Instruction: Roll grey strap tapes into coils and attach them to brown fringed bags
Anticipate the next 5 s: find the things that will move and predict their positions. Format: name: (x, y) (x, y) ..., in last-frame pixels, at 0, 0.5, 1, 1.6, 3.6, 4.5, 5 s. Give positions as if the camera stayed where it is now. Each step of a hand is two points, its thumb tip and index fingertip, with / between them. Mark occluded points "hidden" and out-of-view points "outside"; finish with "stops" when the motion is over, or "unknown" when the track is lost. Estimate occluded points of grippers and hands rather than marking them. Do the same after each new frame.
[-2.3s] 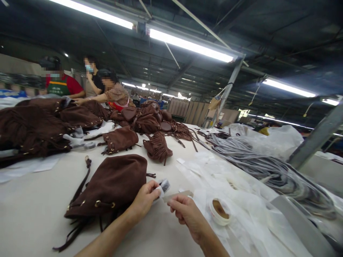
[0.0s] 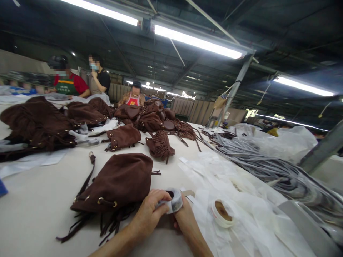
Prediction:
brown fringed drawstring bag: (117, 185) (117, 185) (117, 185) (127, 174) (126, 166) stops
grey strap coil: (171, 200) (170, 193) (162, 191) (158, 174) (165, 169) stops
left hand: (167, 208)/(172, 204) (168, 201)/(173, 201) (163, 216)/(169, 200) (113, 188)/(122, 182) unknown
right hand: (168, 199)/(168, 198) (167, 202)/(166, 206) (187, 203)/(183, 205) (167, 180)/(161, 180) (257, 231)/(236, 198) (211, 165)/(210, 166) (223, 187)/(225, 190)

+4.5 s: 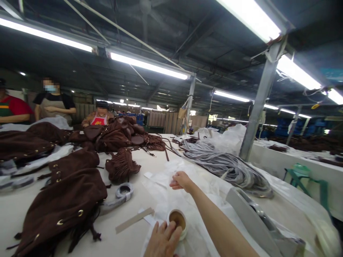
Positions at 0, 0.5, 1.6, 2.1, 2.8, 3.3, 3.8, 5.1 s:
brown fringed drawstring bag: (63, 204) (63, 204) (63, 204) (63, 204) (68, 208) (61, 211) (51, 225) (51, 225)
translucent white strap sleeve: hidden hidden (181, 174) (174, 166) outside outside outside hidden
left hand: outside/(180, 228) outside/(181, 229) (187, 232)/(185, 231) (183, 236)/(182, 224) outside outside outside unknown
right hand: (169, 176)/(170, 177) (181, 197)/(183, 199) (184, 161)/(183, 162) (179, 164)/(176, 158) outside outside unknown

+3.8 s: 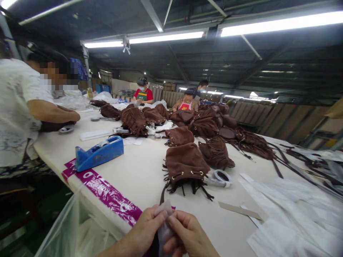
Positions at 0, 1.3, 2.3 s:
translucent white strap sleeve: (165, 220) outside outside
left hand: (171, 210)/(176, 220) outside outside
right hand: (168, 214)/(166, 227) (152, 211)/(166, 192) outside/(139, 254)

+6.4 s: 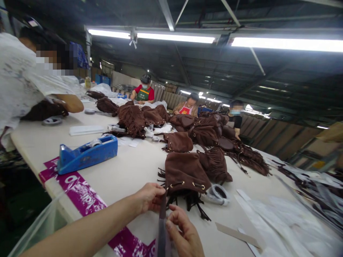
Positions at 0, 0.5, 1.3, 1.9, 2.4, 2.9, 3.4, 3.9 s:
brown fringed drawstring bag: (185, 173) (193, 175) (197, 172) (202, 171) (206, 175) (208, 173) (205, 172) (197, 177)
translucent white strap sleeve: (163, 236) (188, 232) (195, 236) (206, 251) outside (250, 253) (255, 196) (221, 201)
left hand: (170, 191)/(165, 191) (187, 208)/(180, 200) (198, 201)/(188, 202) (196, 193)/(190, 195) (212, 245)/(230, 252) (222, 221)/(223, 233) (230, 208)/(227, 216) (222, 210)/(225, 220)
right hand: (167, 220)/(168, 229) (189, 201)/(190, 210) (195, 196)/(192, 201) outside (229, 254)/outside outside (263, 199)/(247, 187) (219, 210)/(209, 206)

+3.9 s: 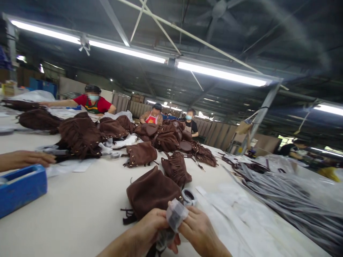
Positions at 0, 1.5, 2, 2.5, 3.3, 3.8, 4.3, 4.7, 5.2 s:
brown fringed drawstring bag: (153, 194) (153, 200) (150, 201) stops
translucent white strap sleeve: (176, 214) (160, 240) (157, 230) (164, 235) (160, 229) (161, 232) (164, 237) (162, 241) (161, 242)
brown cardboard strip: (197, 238) (197, 238) (197, 238) (194, 237) (173, 246) (169, 254) (169, 255) (166, 252) outside
left hand: (175, 225)/(179, 237) (161, 248)/(162, 245) unknown
right hand: (174, 226)/(166, 225) (171, 238)/(163, 236) (160, 226)/(159, 224) (206, 238)/(203, 244) outside outside (165, 250)/outside (162, 246)/(157, 249) (165, 245)/(163, 249)

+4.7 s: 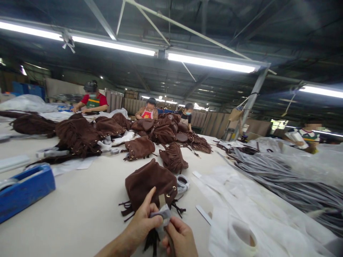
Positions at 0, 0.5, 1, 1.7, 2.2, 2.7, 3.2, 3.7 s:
translucent white strap sleeve: (162, 215) (162, 215) (164, 213) (165, 218) (165, 216) (164, 220) (165, 222) (165, 224)
brown cardboard strip: (167, 223) (166, 226) (159, 203) (161, 206) (168, 211) (167, 212) (168, 215) hidden
left hand: (163, 218)/(157, 190) (163, 221)/(165, 211) (163, 220)/(167, 210) (164, 223)/(166, 217) (162, 226)/(167, 222) (165, 222)/(165, 226) (165, 225)/(164, 229) (164, 222)/(163, 229)
right hand: (162, 218)/(159, 222) (165, 217)/(163, 221) (166, 216)/(174, 223) (172, 233)/(163, 231) (168, 218)/(170, 223) (167, 216)/(168, 212) (168, 218)/(169, 224) (170, 224)/(160, 223)

